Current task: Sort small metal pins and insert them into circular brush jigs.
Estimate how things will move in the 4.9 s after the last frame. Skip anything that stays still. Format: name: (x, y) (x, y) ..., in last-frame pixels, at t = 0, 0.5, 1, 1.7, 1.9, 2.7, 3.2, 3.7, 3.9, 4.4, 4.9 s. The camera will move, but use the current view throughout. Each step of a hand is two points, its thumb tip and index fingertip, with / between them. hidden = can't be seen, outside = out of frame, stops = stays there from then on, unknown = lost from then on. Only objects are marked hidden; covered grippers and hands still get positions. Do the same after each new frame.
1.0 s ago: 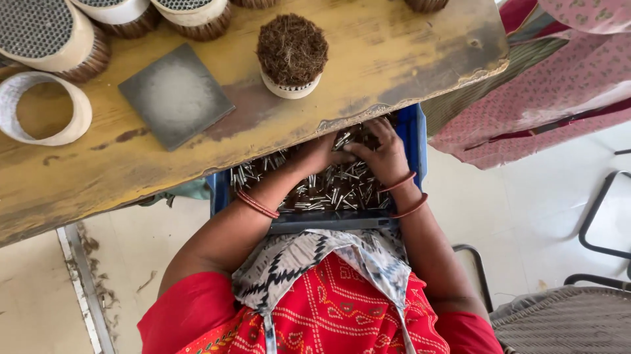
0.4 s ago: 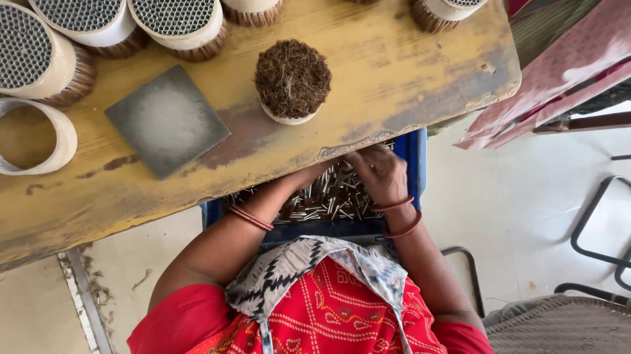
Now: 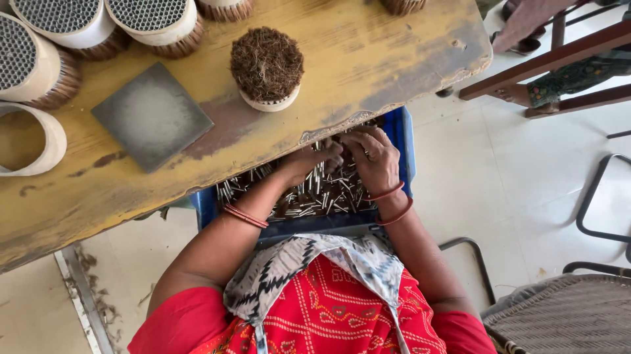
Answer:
bunch of metal pins with brown bristles: (334, 147) (334, 146) (318, 156) (295, 170) (309, 159) (324, 153) (320, 156) (302, 157) (300, 164) (318, 187) (310, 158)
blue plastic crate of pins: (308, 189) (308, 189) (308, 189) (308, 189) (308, 189) (308, 189) (308, 189) (305, 165) (313, 176) (313, 180) (326, 188)
left hand: (339, 151)/(339, 140) (321, 155)/(323, 152) (304, 136)/(311, 134) (297, 143)/(302, 147) (312, 132)/(317, 138) (332, 132)/(337, 138) (327, 136)/(331, 140) (311, 136)/(314, 139) (309, 141)/(312, 146) (335, 174)/(331, 176) (315, 136)/(318, 141)
right hand: (347, 143)/(343, 136) (334, 165)/(326, 154) (319, 194)/(327, 156) (424, 173)/(431, 166) (381, 188)/(380, 184) (433, 175)/(432, 178) (435, 207)/(447, 210) (330, 211)/(324, 190) (333, 229)/(313, 219) (341, 245)/(324, 233) (462, 153)/(528, 144)

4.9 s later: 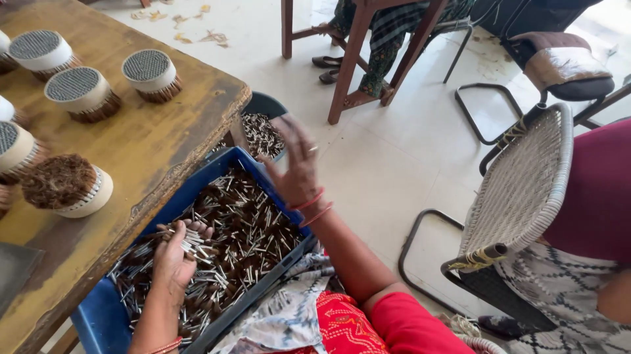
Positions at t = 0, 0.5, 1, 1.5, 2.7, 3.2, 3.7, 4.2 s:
bunch of metal pins with brown bristles: (191, 242) (201, 242) (186, 245) (186, 234) (205, 228) (196, 224) (204, 209) (191, 219)
left hand: (182, 222)/(188, 224) (189, 219)/(198, 222) (179, 224)/(186, 220) (170, 210)/(189, 202) (214, 214)/(216, 206) (211, 198)/(211, 192) (224, 190)/(223, 190) (225, 208)/(224, 191)
right hand: (260, 157)/(277, 122) (374, 174)/(420, 154) (212, 253)/(174, 242) (197, 235)/(178, 228) (193, 233)/(173, 227) (175, 248)/(160, 236) (198, 229)/(187, 227) (196, 262)/(156, 228)

